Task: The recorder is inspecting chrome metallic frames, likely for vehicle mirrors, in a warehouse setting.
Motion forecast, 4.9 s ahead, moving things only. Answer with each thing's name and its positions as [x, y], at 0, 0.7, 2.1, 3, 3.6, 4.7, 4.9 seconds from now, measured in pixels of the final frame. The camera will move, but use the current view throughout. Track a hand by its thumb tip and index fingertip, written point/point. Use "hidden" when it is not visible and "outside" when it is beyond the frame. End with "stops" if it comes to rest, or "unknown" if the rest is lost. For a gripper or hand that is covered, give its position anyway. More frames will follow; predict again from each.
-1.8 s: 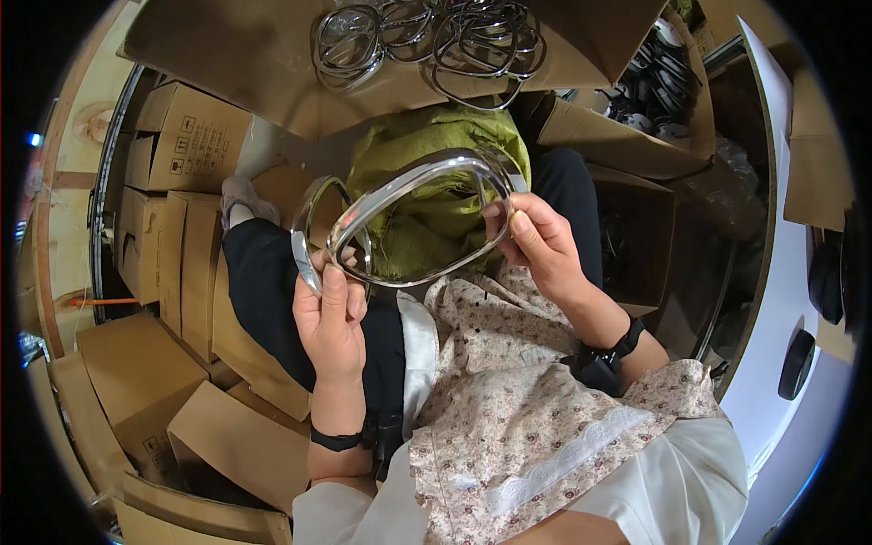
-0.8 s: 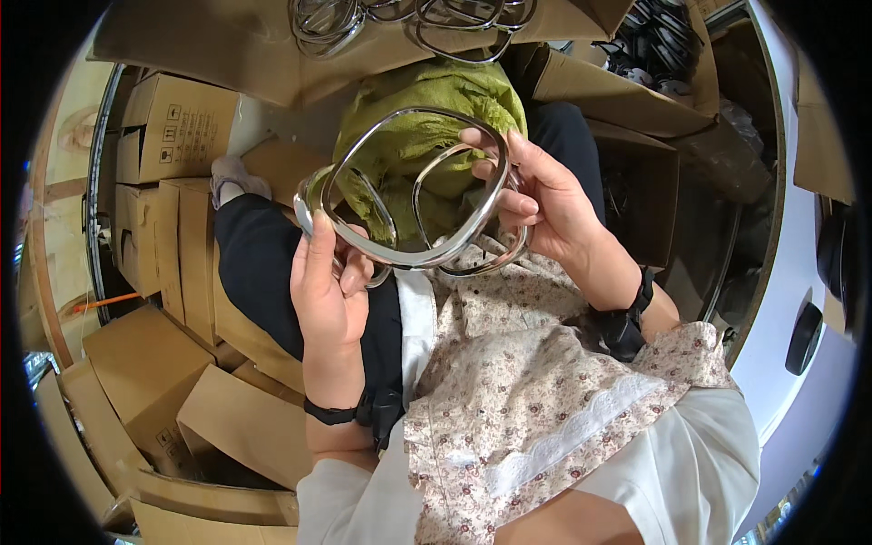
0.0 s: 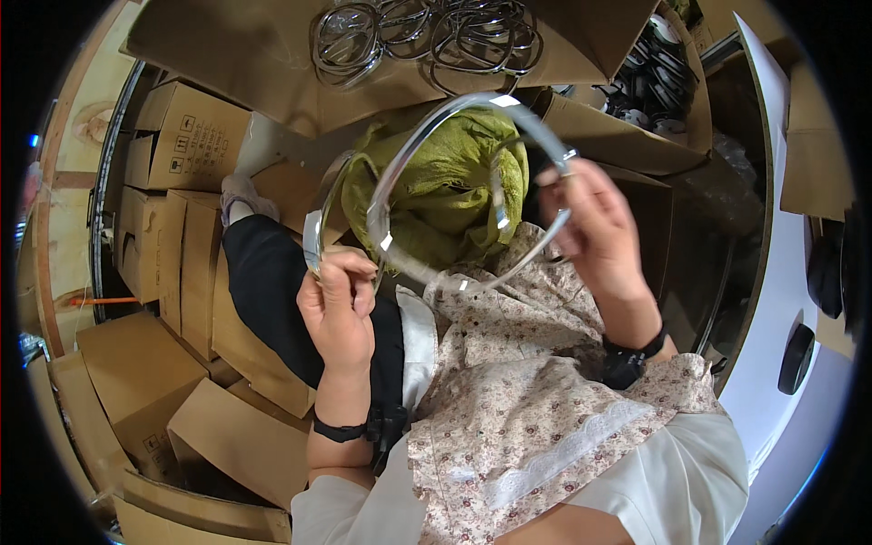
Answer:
chrome mirror frame: [343, 222] [418, 241] [419, 249] [469, 222] [639, 207] hidden hidden
chrome mirror frame: [529, 199] [526, 208] [480, 208] [486, 231] [480, 248] [429, 226] [434, 230]
left hand: [319, 259]/[358, 261] [314, 240]/[346, 276] [325, 254]/[345, 234] [381, 248]/[396, 225] [387, 245]/[427, 264] [329, 262]/[369, 262] [335, 269]/[375, 269]
right hand: [574, 184]/[545, 181] [538, 207]/[508, 211] [508, 266]/[484, 244] [559, 176]/[551, 207] [576, 179]/[580, 209] [571, 187]/[554, 182] [537, 199]/[504, 195]

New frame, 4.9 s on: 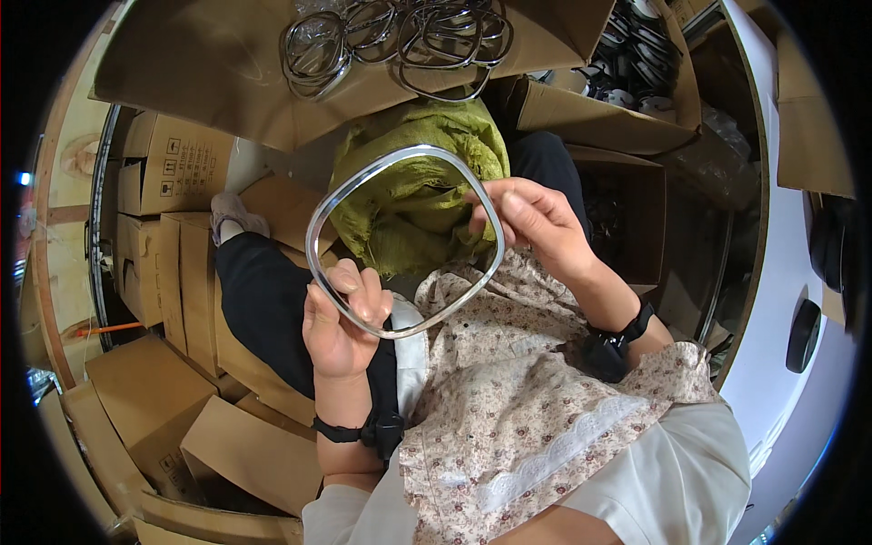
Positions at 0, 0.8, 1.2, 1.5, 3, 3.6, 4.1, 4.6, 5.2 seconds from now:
chrome mirror frame: [405, 241] [422, 228] [422, 226] [426, 225] [364, 288] [372, 297] [384, 289] [397, 283] [385, 278]
left hand: [310, 289]/[348, 286] [341, 295]/[377, 276] [344, 296]/[379, 273] [353, 298]/[390, 273] [269, 300]/[316, 283] [274, 311]/[325, 288] [303, 314]/[344, 288] [308, 249]/[355, 248] [286, 266]/[320, 248]
right hand: [510, 197]/[477, 195] [521, 215]/[502, 184] [520, 210]/[503, 179] [514, 198]/[497, 175] [443, 219]/[431, 248] [452, 227]/[424, 245] [451, 229]/[446, 257] [473, 238]/[433, 262] [479, 238]/[434, 239]

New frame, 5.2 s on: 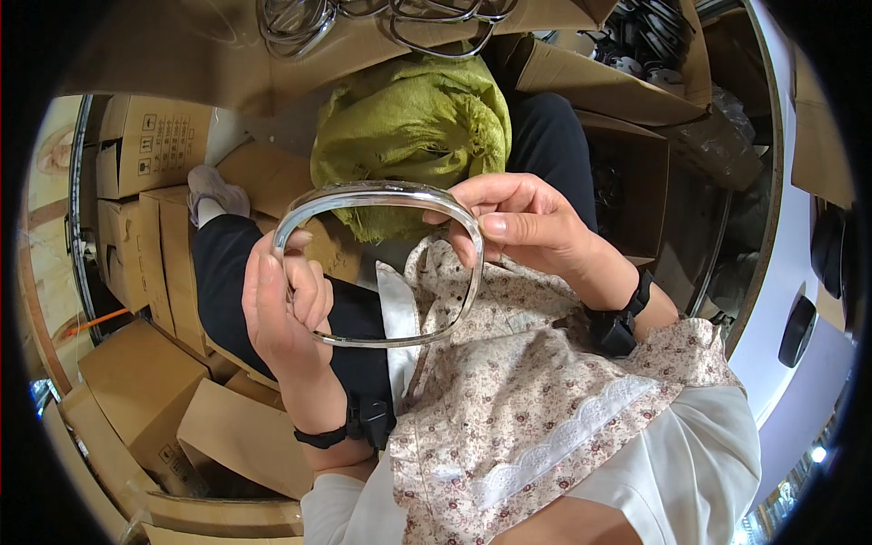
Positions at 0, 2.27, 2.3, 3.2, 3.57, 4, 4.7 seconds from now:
chrome mirror frame: [377, 264] [409, 240] [408, 240] [397, 231] [405, 242] [626, 171] hidden
left hand: [262, 255]/[300, 230] [293, 239]/[331, 235] [294, 239]/[332, 233] [319, 221]/[340, 218] [317, 210]/[343, 201] [390, 172]/[395, 167] [350, 108]/[345, 109]
right hand: [489, 218]/[434, 217] [476, 154]/[452, 159] [475, 155]/[449, 158] [481, 178]/[462, 155] [495, 269]/[483, 183] [635, 187]/[628, 180] [413, 139]/[414, 128]

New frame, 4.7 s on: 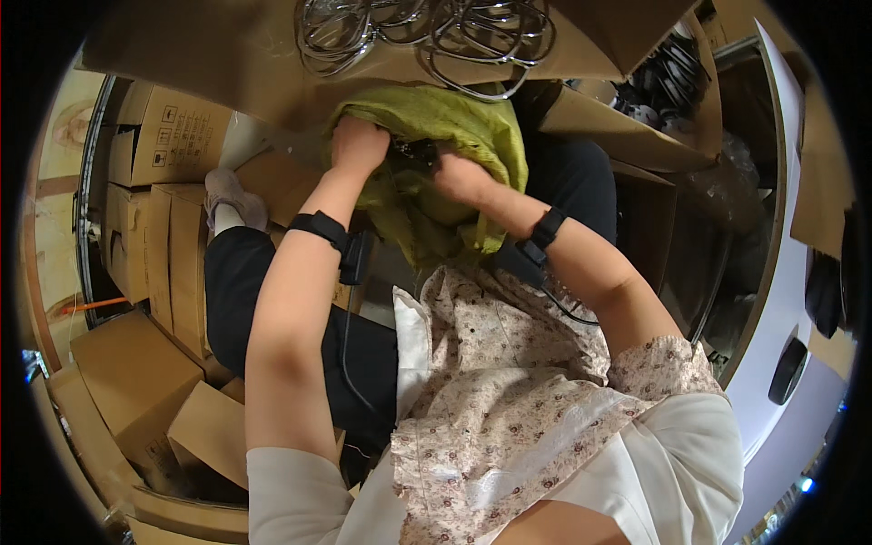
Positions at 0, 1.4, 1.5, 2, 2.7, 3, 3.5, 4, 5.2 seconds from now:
bunch of chrome frames: hidden hidden hidden hidden [439, 208] [447, 219] [451, 295] [439, 313] [452, 269]
chrome mirror frame: hidden hidden hidden hidden hidden hidden [452, 314] [476, 330] [425, 308]
left hand: [377, 135]/[372, 134] [435, 198]/[424, 182] [434, 193]/[423, 178] [400, 156]/[391, 149] [380, 166]/[386, 161] [390, 188]/[384, 195] [376, 324]/[391, 306] [391, 316]/[366, 249] [386, 285]/[386, 264]
right hand: [436, 173]/[437, 162] [438, 170]/[433, 163] [441, 165]/[437, 157] [390, 186]/[386, 165] [482, 154]/[474, 153] [495, 203]/[486, 195] [548, 252]/[519, 221] [503, 305]/[474, 273] [509, 261]/[486, 246]

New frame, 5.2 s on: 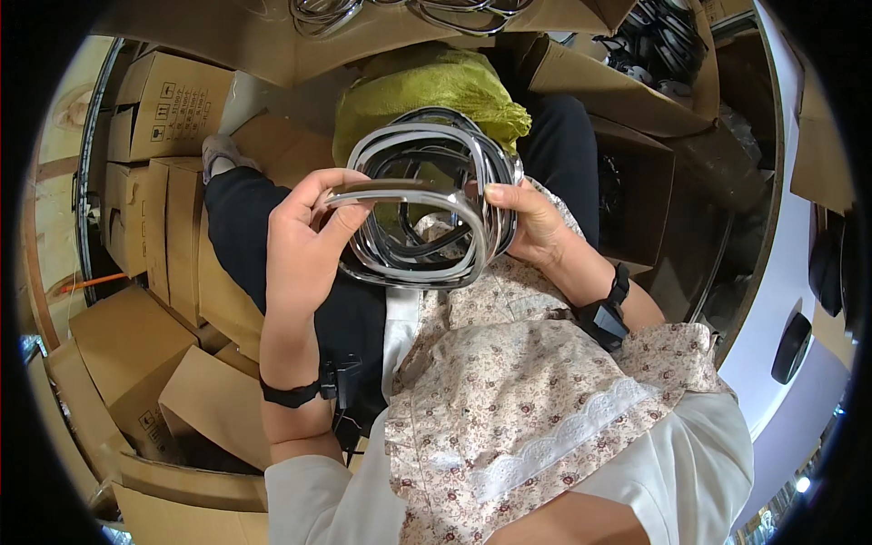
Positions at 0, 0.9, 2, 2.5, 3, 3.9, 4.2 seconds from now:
bunch of chrome frames: [433, 198] [445, 179] [442, 184] [443, 182] [435, 180] [456, 177] [455, 176]
chrome mirror frame: [403, 232] [424, 162] [430, 158] [465, 147] [438, 160] [571, 175] hidden
chrome mirror frame: [420, 204] [431, 186] [432, 189] [430, 189] [423, 185] [441, 184] [437, 181]
left hand: [362, 204]/[363, 184] [324, 197]/[358, 184] [340, 199]/[373, 176] [409, 242]/[417, 234] [357, 236]/[369, 241] [477, 197]/[498, 186] [460, 194]/[453, 170]
right hand: [492, 187]/[469, 177] [505, 177]/[482, 168] [497, 178]/[481, 170] [488, 184]/[474, 170] [481, 181]/[465, 162] [504, 185]/[484, 173] [507, 180]/[488, 166]

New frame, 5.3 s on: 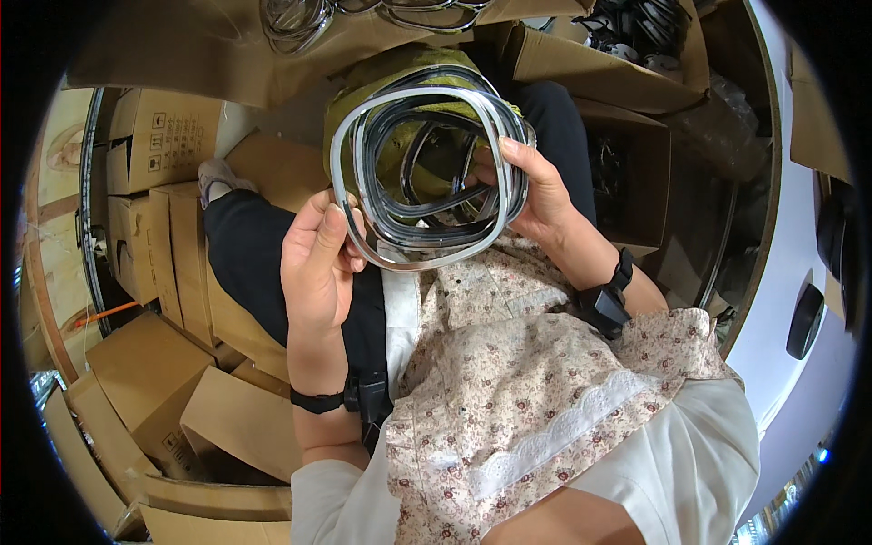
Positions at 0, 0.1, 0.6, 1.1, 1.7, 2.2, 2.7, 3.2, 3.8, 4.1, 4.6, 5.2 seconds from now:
chrome mirror frame: [420, 178] [420, 179] [422, 189] [450, 181] [300, 156] [332, 111] hidden hidden hidden hidden hidden hidden
chrome mirror frame: hidden hidden hidden [429, 161] [435, 164] [434, 168] [433, 168] [427, 187] [404, 189] [376, 158] [369, 144] [394, 189]
left hand: [329, 208]/[352, 194] [331, 207]/[353, 193] [365, 229]/[380, 199] [407, 262]/[402, 242] [309, 227]/[326, 210] [312, 208]/[328, 188] [500, 201]/[493, 145] [340, 197]/[359, 195] [326, 233]/[340, 218] [315, 216]/[329, 211] [308, 213]/[326, 203] [355, 237]/[359, 218]
right hand: [506, 139]/[483, 145] [505, 140]/[482, 146] [491, 149]/[475, 153] [492, 143]/[483, 146] [490, 150]/[483, 147] [483, 153]/[479, 152] [495, 160]/[483, 158] [492, 153]/[475, 156] [488, 157]/[473, 150] [486, 153]/[477, 151] [497, 146]/[479, 146] [492, 150]/[473, 147]

